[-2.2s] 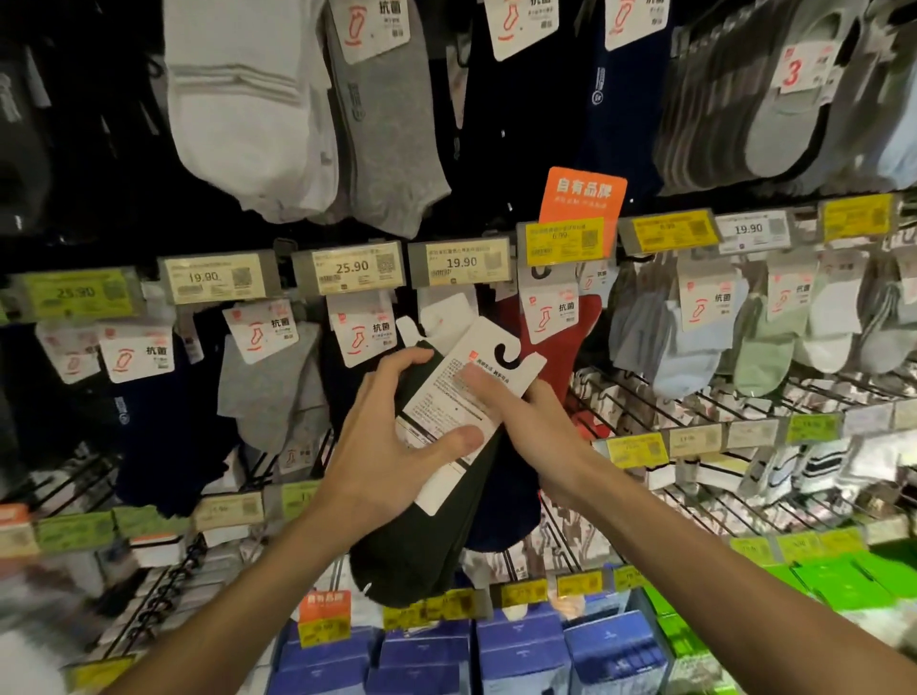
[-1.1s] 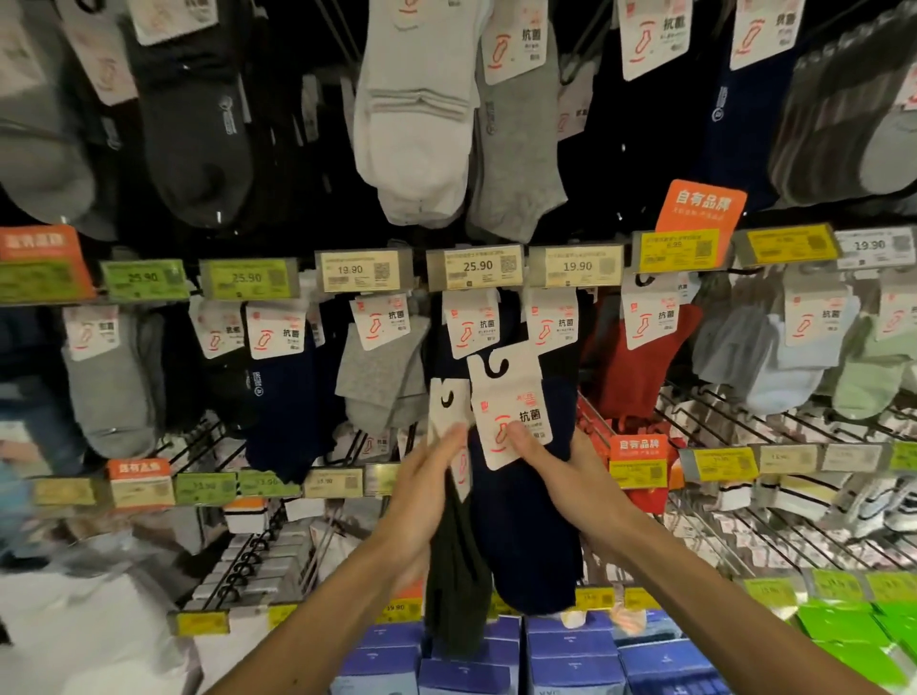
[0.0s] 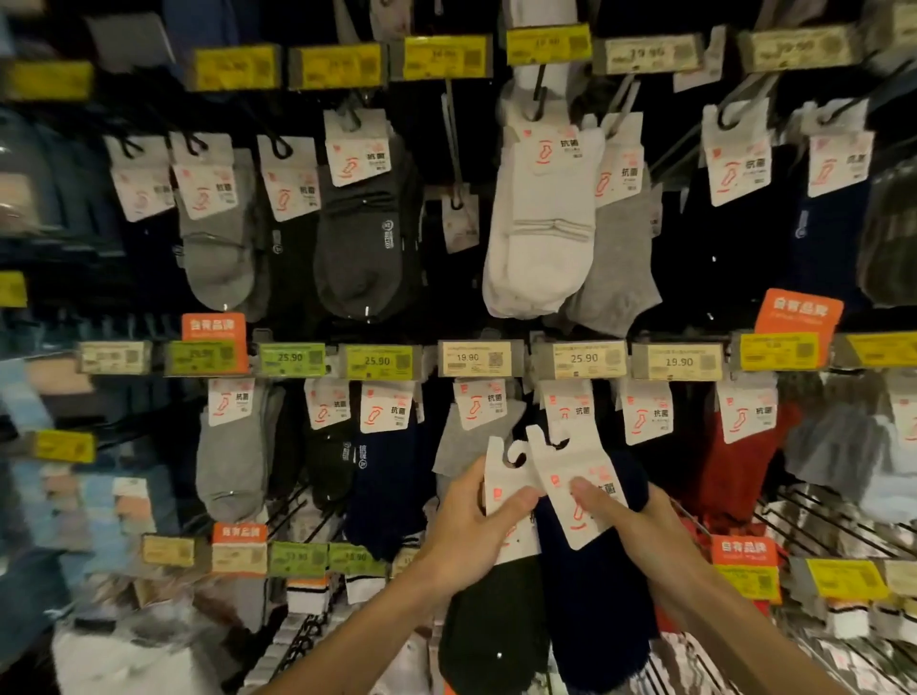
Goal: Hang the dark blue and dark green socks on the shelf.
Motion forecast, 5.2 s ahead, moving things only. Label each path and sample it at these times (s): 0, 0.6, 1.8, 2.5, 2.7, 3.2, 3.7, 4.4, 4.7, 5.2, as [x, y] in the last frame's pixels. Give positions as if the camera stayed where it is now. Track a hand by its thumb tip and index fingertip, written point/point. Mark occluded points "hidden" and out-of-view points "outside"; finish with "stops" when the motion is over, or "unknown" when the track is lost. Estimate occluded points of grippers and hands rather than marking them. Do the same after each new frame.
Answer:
dark green socks: [496, 588] [323, 531] [287, 458] [311, 440] stops
dark blue socks: [595, 570] [426, 522] [394, 483] [424, 511] [445, 537] [461, 561] [402, 504] [382, 453] [383, 449] [387, 459]
green price tag holder: [294, 360] [294, 360] [289, 328] [289, 327] [289, 332] [292, 359] stops
yellow-green price tag holder: [380, 363] [380, 363] [380, 363] [380, 363] [380, 363] [380, 363] [377, 357] [378, 332] [380, 330] [381, 362]
left hand: [531, 491]/[526, 459] [316, 435]/[326, 430] [298, 374]/[271, 328] [318, 385]/[263, 324] [307, 395]/[267, 332] [409, 455]/[418, 455] [389, 410]/[373, 366] [371, 375]/[351, 323] [375, 370]/[354, 320] [383, 459]/[357, 412]
right hand: [571, 489]/[568, 475] [411, 458]/[412, 452] [394, 417]/[389, 424] [441, 429]/[424, 433] [461, 454]/[443, 458] [479, 473]/[465, 481] [408, 426]/[406, 432] [389, 394]/[388, 397] [392, 388]/[388, 389] [391, 452]/[430, 398]

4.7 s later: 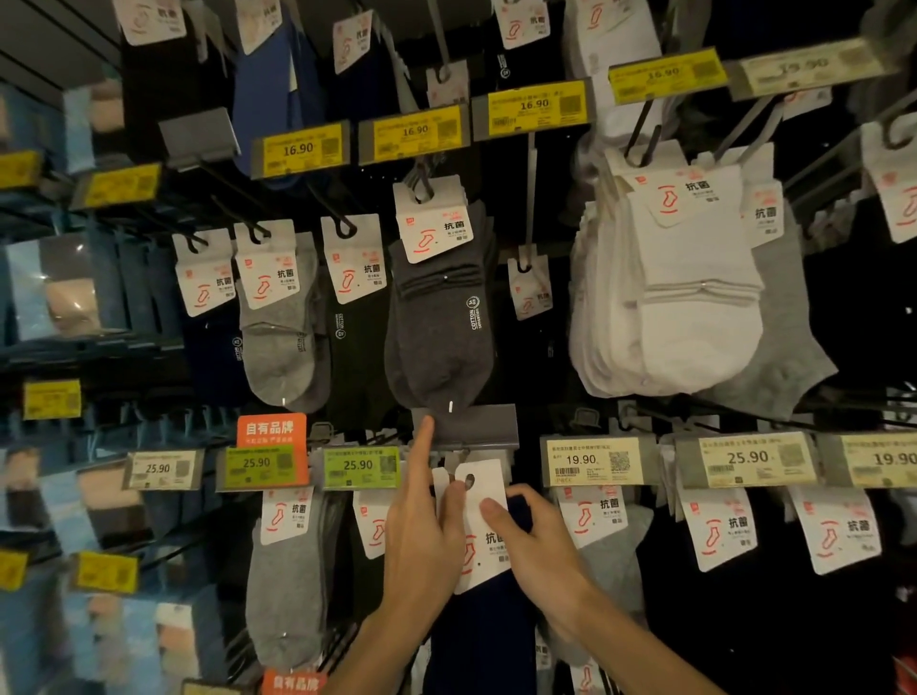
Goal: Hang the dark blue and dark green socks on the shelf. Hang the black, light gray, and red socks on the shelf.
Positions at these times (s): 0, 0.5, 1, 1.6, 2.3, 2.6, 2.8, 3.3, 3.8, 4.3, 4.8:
dark blue socks: [483, 595] [484, 599] [490, 568] [487, 559] stops
yellow-green price tag holder: [464, 426] [467, 464] stops
left hand: [461, 478]/[436, 419] [476, 598]/[441, 535] [483, 552]/[462, 497] [491, 589]/[480, 615] unknown
right hand: [482, 500]/[477, 500] [483, 582]/[525, 505] [491, 545]/[523, 480] [526, 639]/[523, 594] unknown

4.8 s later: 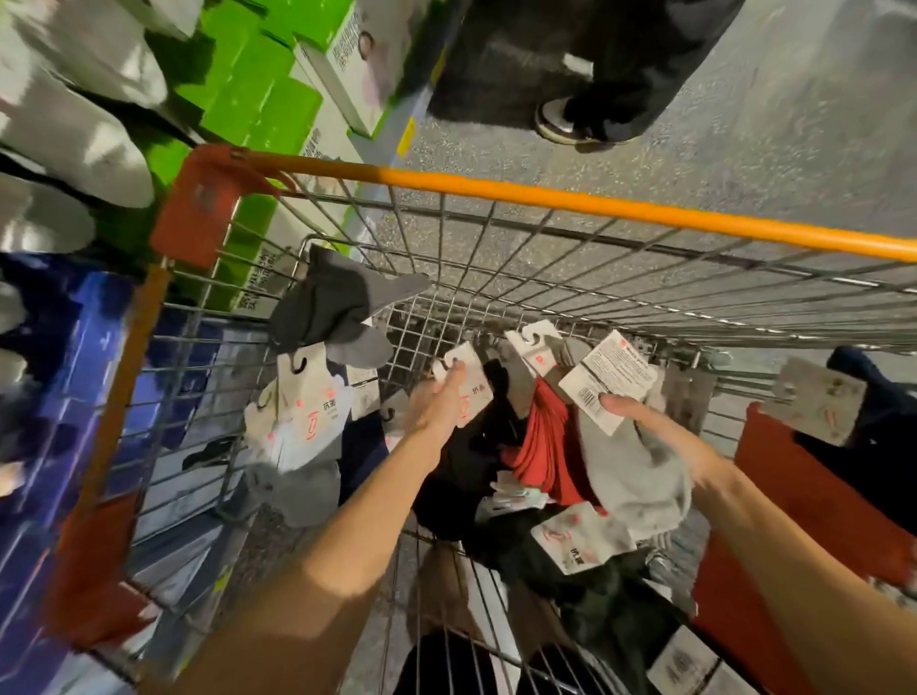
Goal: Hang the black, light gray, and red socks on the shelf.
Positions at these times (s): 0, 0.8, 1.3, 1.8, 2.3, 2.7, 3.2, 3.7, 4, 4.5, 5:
black socks: [463, 451] [440, 445] hidden hidden hidden hidden hidden hidden hidden hidden hidden
light gray socks: [630, 451] [665, 497] hidden hidden hidden hidden hidden hidden hidden hidden hidden
red socks: [547, 437] [583, 506] hidden hidden hidden hidden hidden hidden hidden hidden hidden
left hand: [464, 354]/[459, 392] [429, 415]/[418, 408] unknown
right hand: [599, 397]/[592, 376] [647, 462]/[609, 418] unknown

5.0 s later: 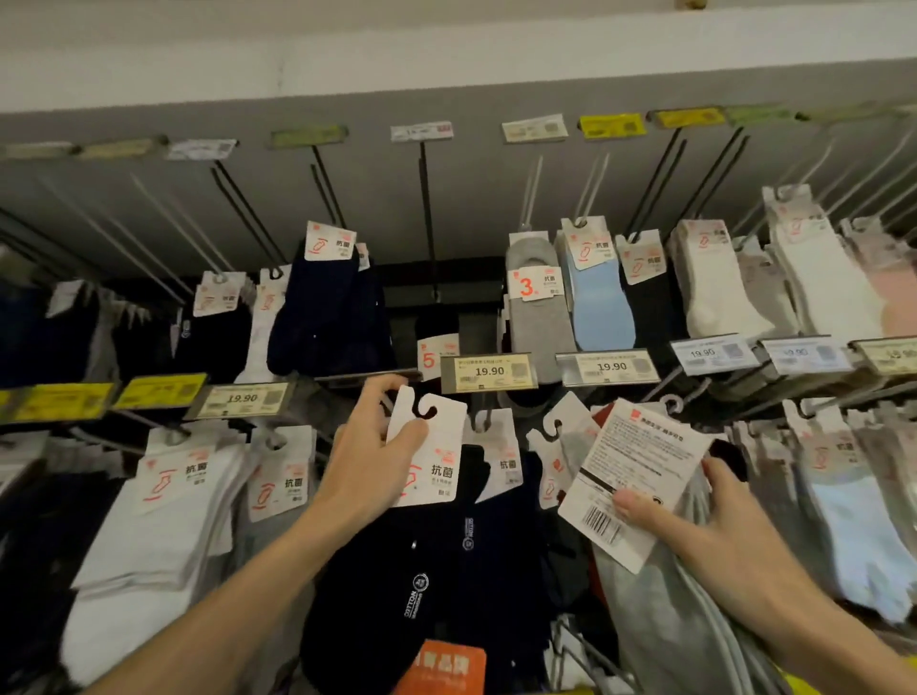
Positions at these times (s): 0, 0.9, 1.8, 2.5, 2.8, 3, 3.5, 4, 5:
black socks: [394, 552] [345, 532] [346, 538] [358, 518] [360, 529] [373, 527] [377, 529] [370, 530] [374, 561]
light gray socks: [666, 573] [577, 572] [565, 581] [551, 570] [549, 569] [543, 576] [549, 581] [546, 585] [535, 596]
red socks: [602, 420] [525, 428] [509, 438] [503, 439] [502, 441] [497, 444] [501, 445] [497, 444] [483, 467]
cream price tag holder: [365, 377] [368, 369] [372, 357] [373, 351] [375, 359] [372, 361] [371, 371] stops
left hand: [422, 416]/[417, 386] [358, 404]/[381, 391] [365, 388]/[368, 373] [364, 374]/[374, 356] [368, 383]/[384, 378] [373, 385]/[384, 379] [375, 394]/[380, 389] [367, 397]/[374, 396] [387, 446]/[374, 388]
right hand: [611, 500]/[645, 458] [530, 507]/[567, 470] [523, 514]/[556, 468] [516, 522]/[549, 472] [515, 526]/[547, 475] [510, 528]/[543, 479] [517, 533]/[548, 480] [509, 531]/[544, 481] [496, 543]/[537, 487]

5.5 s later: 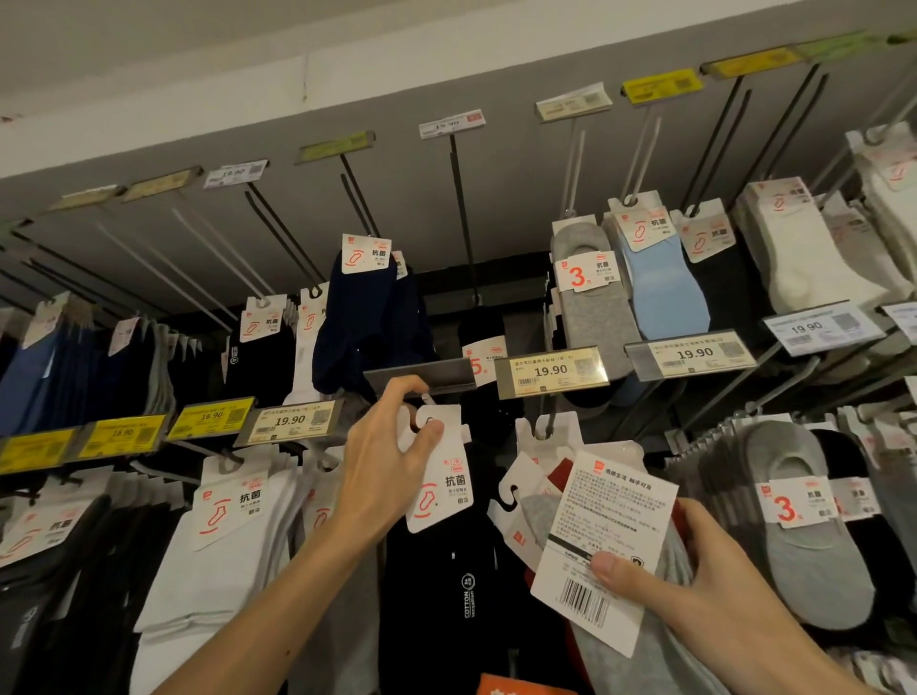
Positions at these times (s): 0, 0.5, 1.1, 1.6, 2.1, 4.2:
black socks: [436, 556] [452, 548] [459, 556] [456, 547] [463, 558] [458, 587]
light gray socks: [633, 609] [643, 626] [660, 644] [663, 644] [669, 642] outside
red socks: [560, 477] [564, 476] [566, 475] [569, 464] [570, 460] outside
cream price tag holder: [420, 377] [422, 366] [423, 367] [420, 363] [424, 370] [449, 419]
left hand: [440, 420]/[434, 392] [435, 414]/[430, 377] [419, 407]/[429, 377] [415, 410]/[422, 379] [420, 423]/[402, 368] outside/[781, 581]
right hand: [588, 575]/[621, 501] [593, 569]/[626, 497] [601, 570]/[633, 493] [605, 564]/[637, 490] [598, 553]/[642, 496] outside/[793, 631]

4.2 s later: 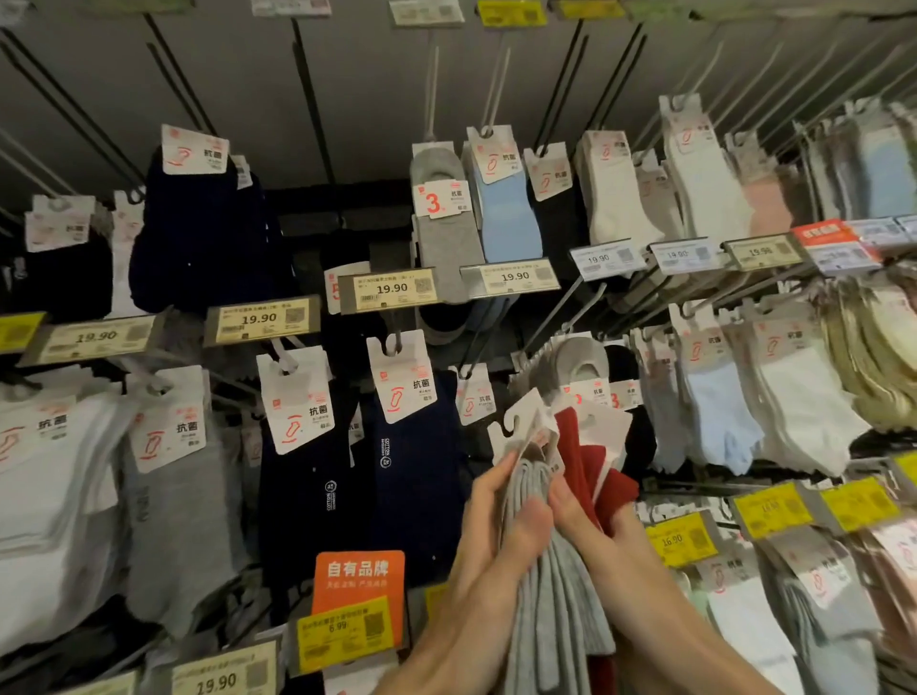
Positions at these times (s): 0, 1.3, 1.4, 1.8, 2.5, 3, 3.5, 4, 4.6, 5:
light gray socks: [547, 580] outside outside outside outside outside outside outside outside outside
red socks: [595, 494] outside outside outside outside outside outside outside outside outside
left hand: [570, 514]/[540, 440] outside outside outside outside outside outside outside outside outside
right hand: [558, 543]/[537, 470] outside outside outside outside outside outside outside outside outside

